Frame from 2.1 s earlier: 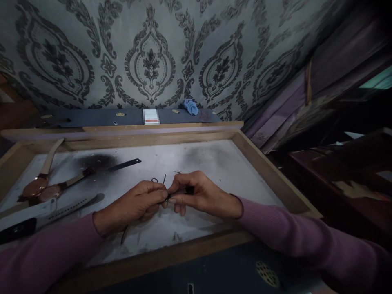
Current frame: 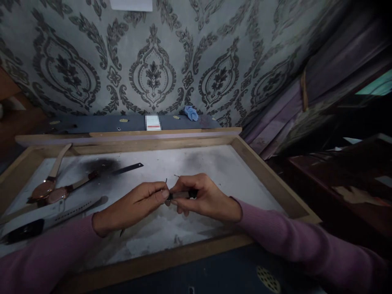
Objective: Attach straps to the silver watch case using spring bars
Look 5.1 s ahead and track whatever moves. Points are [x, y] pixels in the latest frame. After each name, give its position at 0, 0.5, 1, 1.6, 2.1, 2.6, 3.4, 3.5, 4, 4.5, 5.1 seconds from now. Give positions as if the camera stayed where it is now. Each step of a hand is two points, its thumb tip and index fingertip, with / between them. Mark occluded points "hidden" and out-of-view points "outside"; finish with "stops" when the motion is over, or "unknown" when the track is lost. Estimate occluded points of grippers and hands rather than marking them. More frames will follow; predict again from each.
silver watch with dark strap: [166, 198] [163, 194] [162, 193] [162, 193] [158, 191] [153, 194] [156, 192] [156, 192] [156, 192] [156, 192] hidden
short dark buckle strap: [182, 194] [184, 191] [183, 190] [180, 189] [172, 189] [174, 186] [183, 174] stops
tiny metal spring bar: hidden hidden hidden hidden hidden hidden [182, 238] [182, 238] hidden hidden [174, 177]
left hand: [171, 193]/[167, 208] [171, 199]/[171, 201] [170, 199]/[168, 201] [171, 198]/[168, 201] [167, 193]/[164, 197] [154, 198]/[153, 201] unknown
right hand: [169, 204]/[174, 200] [172, 198]/[171, 196] [172, 196]/[173, 194] [171, 194]/[173, 192] [171, 190]/[172, 187] [175, 187]/[170, 184] [183, 175]/[181, 170] stops

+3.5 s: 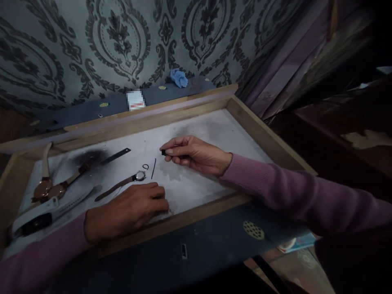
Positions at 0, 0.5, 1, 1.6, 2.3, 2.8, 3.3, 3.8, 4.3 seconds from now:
short dark buckle strap: [165, 153] [165, 153] [164, 154] [161, 154] [157, 157] [158, 158] [155, 158] [155, 159] [158, 159]
tiny metal spring bar: [171, 212] hidden hidden [152, 160] [150, 159] [151, 158] [150, 159] hidden hidden
left hand: [163, 209]/[165, 220] [160, 204]/[160, 213] [158, 203]/[159, 214] [156, 165]/[153, 169] [155, 161]/[151, 161] [155, 161]/[150, 160] [154, 161]/[148, 160] [154, 156]/[148, 158] [137, 179]/[136, 178]
right hand: [166, 153]/[162, 150] [166, 154]/[161, 151] [165, 154]/[161, 150] [161, 155]/[159, 152] [157, 157]/[156, 155] stops

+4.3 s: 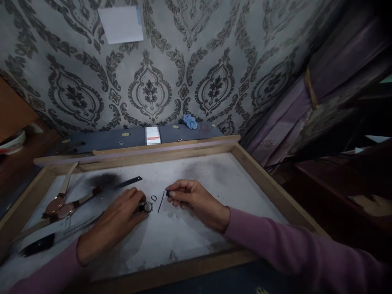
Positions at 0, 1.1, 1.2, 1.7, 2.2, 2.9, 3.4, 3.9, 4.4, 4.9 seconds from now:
silver watch with dark strap: [148, 207] [156, 203] [157, 204] [155, 200] stops
short dark buckle strap: [168, 194] [162, 198] [162, 197] [163, 195] [162, 197] stops
left hand: [145, 210]/[144, 208] [158, 203]/[156, 214] [158, 204]/[158, 214] [157, 204]/[156, 215] [157, 203]/[162, 212] [157, 201]/[164, 210] [158, 201]/[165, 208] [159, 200]/[165, 208] [158, 201]/[165, 208] [157, 202]/[163, 210]
right hand: [167, 194]/[167, 191] [162, 198]/[161, 195] [161, 197]/[161, 195] [163, 196]/[162, 194] [162, 198]/[161, 196] [161, 197]/[161, 195] [162, 197]/[161, 195] [162, 197]/[161, 195] [162, 197]/[161, 195] [161, 199]/[158, 199]

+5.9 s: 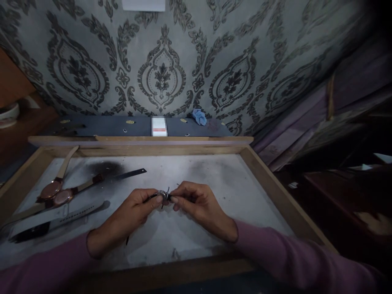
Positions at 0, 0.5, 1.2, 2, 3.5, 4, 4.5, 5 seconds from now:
right hand: [170, 199]/[170, 200] [169, 202]/[169, 204] [166, 204]/[170, 206] [164, 205]/[169, 199] [164, 201]/[167, 195] stops

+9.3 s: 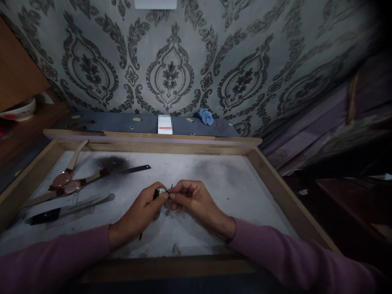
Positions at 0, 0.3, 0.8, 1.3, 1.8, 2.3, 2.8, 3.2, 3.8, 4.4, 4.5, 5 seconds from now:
short dark buckle strap: [171, 195] [170, 194] [179, 202] [178, 203] [179, 204] [178, 203] [177, 202] [177, 204] [176, 207] [176, 208] [177, 206] [179, 203]
right hand: [166, 195]/[169, 196] [166, 195]/[169, 195] [168, 188]/[170, 190] [177, 180]/[180, 184] [167, 190]/[173, 198] [167, 192]/[176, 206] [171, 188]/[180, 200] [170, 190]/[177, 204] [176, 197]/[178, 209] [174, 198]/[176, 210] [173, 195]/[177, 208] [170, 191]/[175, 203]

